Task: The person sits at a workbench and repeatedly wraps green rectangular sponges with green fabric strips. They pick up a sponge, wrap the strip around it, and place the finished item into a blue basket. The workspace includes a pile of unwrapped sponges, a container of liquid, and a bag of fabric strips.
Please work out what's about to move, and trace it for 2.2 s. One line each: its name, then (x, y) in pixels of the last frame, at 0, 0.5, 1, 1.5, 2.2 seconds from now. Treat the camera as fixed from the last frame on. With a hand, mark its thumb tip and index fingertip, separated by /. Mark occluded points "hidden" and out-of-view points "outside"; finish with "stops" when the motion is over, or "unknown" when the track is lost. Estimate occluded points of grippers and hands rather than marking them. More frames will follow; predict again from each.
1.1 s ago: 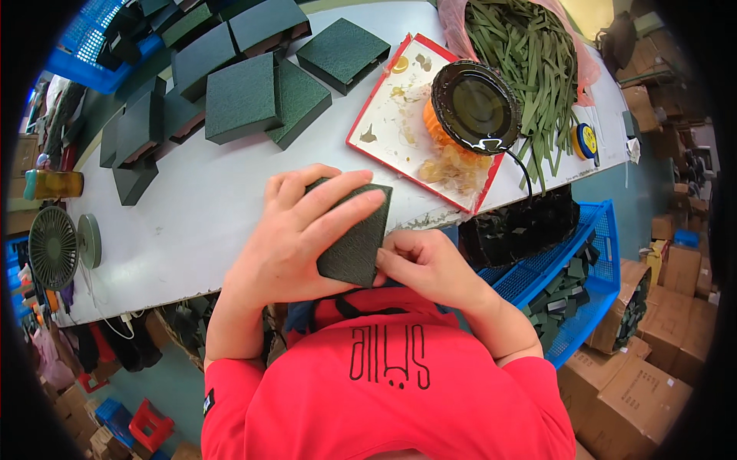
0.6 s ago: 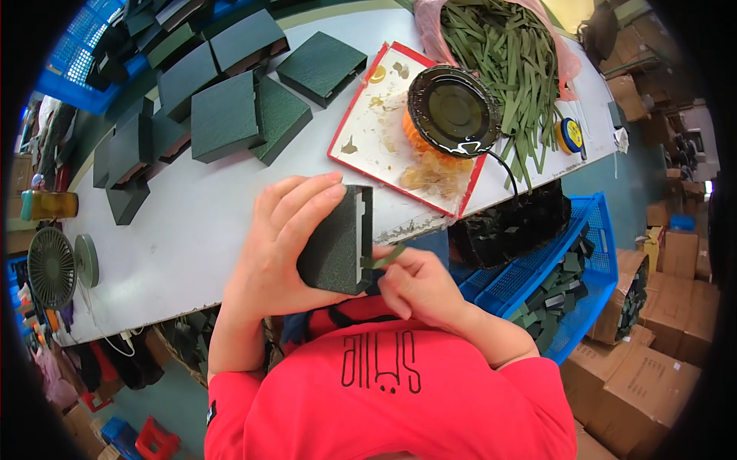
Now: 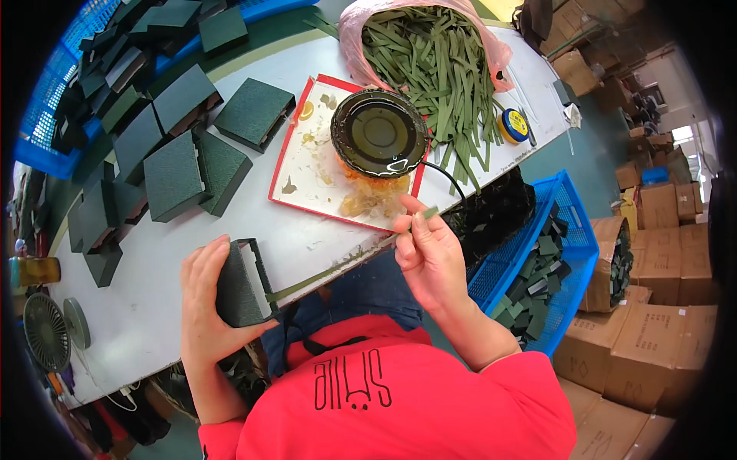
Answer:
dark green box: (244, 284) (285, 282) (284, 283) (295, 297) (303, 302)
green fabric strip: (351, 259) (367, 262) (366, 262) (352, 311) (346, 315)
left hand: (273, 320)/(228, 244) (305, 320)/(280, 244) (304, 320)/(279, 244) (309, 332)/(294, 246) (307, 329)/(317, 265)
right hand: (423, 212)/(403, 200) (404, 181)/(396, 194) (400, 180)/(397, 195) (332, 268)/(337, 275) (328, 275)/(342, 286)

